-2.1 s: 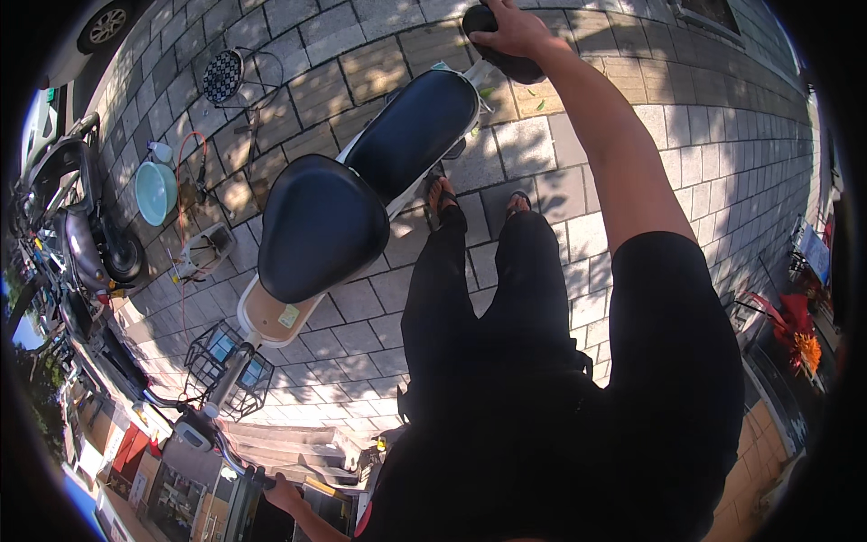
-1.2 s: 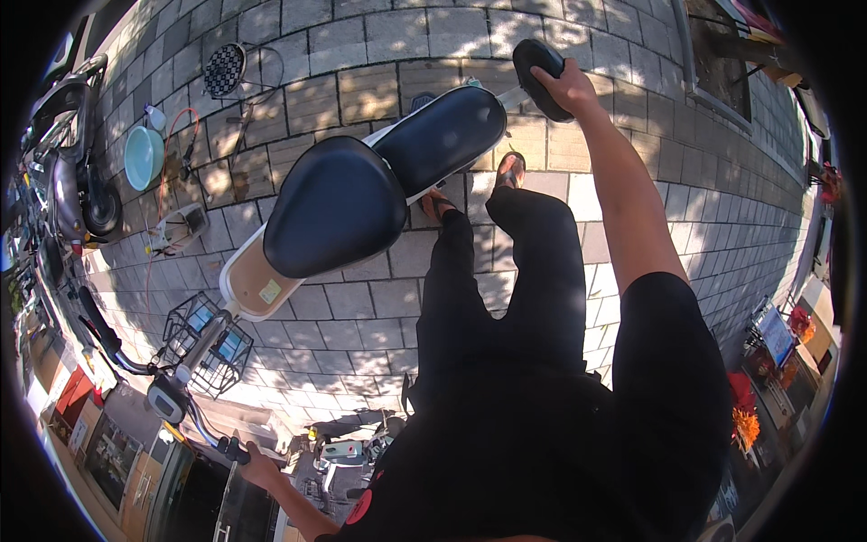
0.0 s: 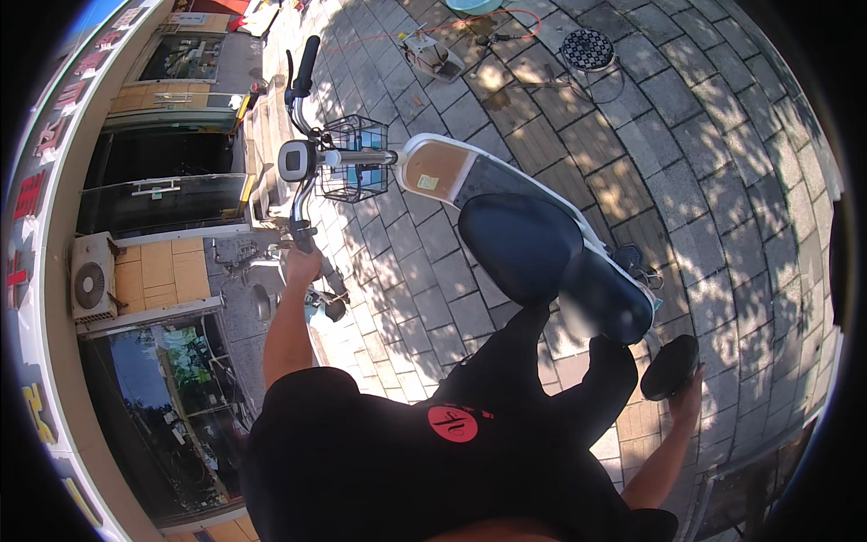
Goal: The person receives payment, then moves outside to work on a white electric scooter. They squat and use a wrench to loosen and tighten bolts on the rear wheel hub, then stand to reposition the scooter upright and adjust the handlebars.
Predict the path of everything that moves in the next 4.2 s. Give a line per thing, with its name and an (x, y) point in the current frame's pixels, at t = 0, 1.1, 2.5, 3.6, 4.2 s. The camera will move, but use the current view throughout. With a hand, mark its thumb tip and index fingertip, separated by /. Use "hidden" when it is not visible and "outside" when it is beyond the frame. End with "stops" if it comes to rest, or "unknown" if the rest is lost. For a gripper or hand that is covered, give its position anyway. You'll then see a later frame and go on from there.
white electric scooter: (488, 217) (547, 221) (538, 236) (516, 226) (512, 210)
left hand: (318, 247)/(315, 248) (363, 267)/(354, 261) (383, 270)/(376, 263) (316, 216)/(319, 206) (329, 208)/(332, 197)
right hand: (701, 366)/(680, 358) (731, 417)/(723, 410) (657, 445)/(658, 443) (441, 138)/(457, 120) (453, 110)/(459, 96)

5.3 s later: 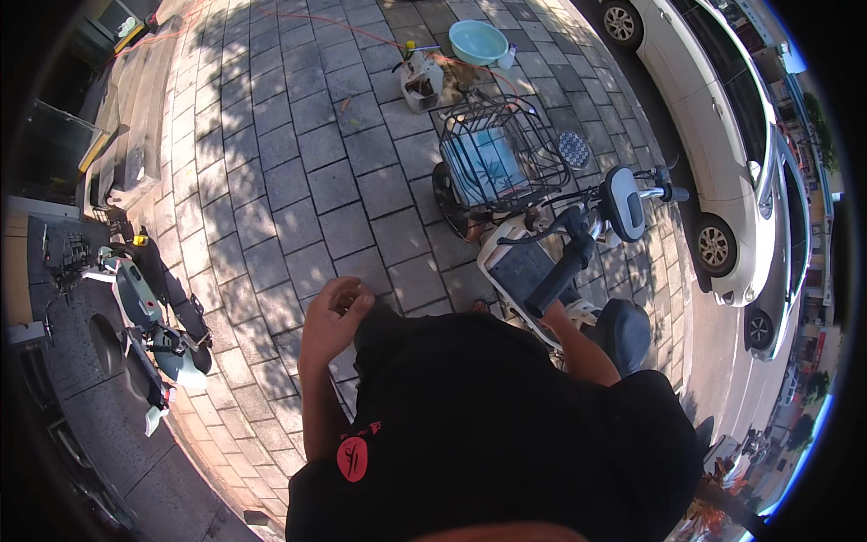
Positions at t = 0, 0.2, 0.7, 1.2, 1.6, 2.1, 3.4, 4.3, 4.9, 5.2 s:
small dark metal valve piece: hidden hidden hidden hidden hidden hidden (487, 142) (426, 80) stops
left hand: (368, 300)/(355, 284) (301, 289)/(291, 281) (223, 231)/(226, 241) (214, 207)/(215, 222) (206, 68)/(204, 81) (202, 96)/(195, 110) (425, 89)/(423, 97) (403, 108)/(398, 113) stops
right hand: (528, 308)/(532, 309) (500, 326)/(504, 331) (412, 270)/(417, 276) (384, 105)/(386, 114) (366, 136)/(365, 148) (385, 71)/(383, 83) (486, 143)/(492, 150) (428, 80)/(428, 83) (417, 77)/(419, 76) (420, 80)/(423, 78)

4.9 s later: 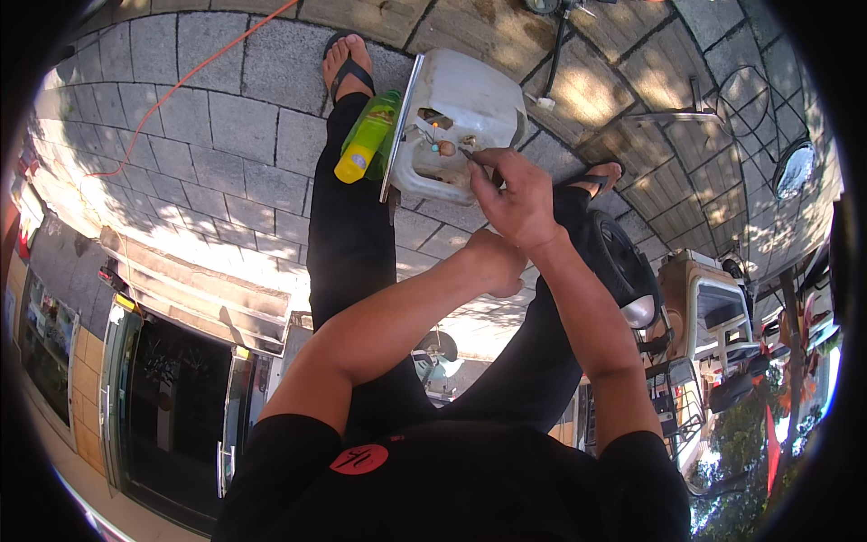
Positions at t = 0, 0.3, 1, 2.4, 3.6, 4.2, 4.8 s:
white plastic jug tool caddy: (458, 129) (458, 129) (458, 129) (458, 129) (459, 103) (457, 96) (458, 95)
long metal tire lever: (671, 118) (671, 118) (671, 118) (600, 265) (489, 199) (488, 156) (491, 160)
short flat metal file: (695, 93) (695, 93) (695, 93) (695, 93) (695, 93) (695, 93) (667, 96)
left hand: (513, 285)/(511, 261) (514, 285)/(509, 263) (515, 276)/(514, 250) (508, 259)/(499, 242) (455, 181)/(428, 167) (449, 195)/(429, 176) (456, 197)/(427, 182)
right hand: (477, 170)/(477, 159) (490, 173)/(492, 163) (514, 167)/(524, 140) (586, 247)/(584, 230) (478, 269)/(472, 236) (675, 94)/(691, 90) (662, 109)/(672, 105)

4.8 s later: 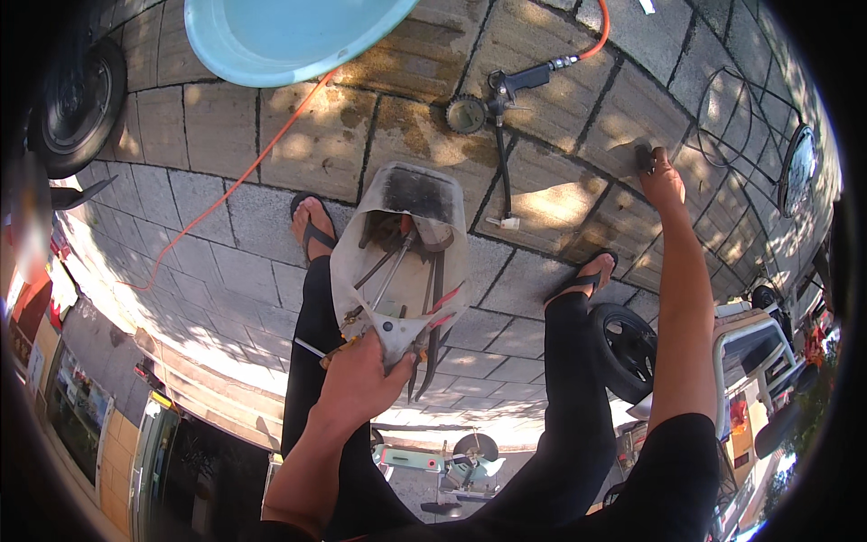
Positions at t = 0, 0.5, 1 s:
long metal tire lever: (433, 325) (415, 339) hidden
short flat metal file: (645, 159) (461, 222) hidden
left hand: (409, 361)/(385, 346) (422, 346)/(398, 340) (434, 350)/(412, 339)
right hand: (645, 174)/(655, 164) (489, 201)/(496, 184) (515, 137)/(537, 131)

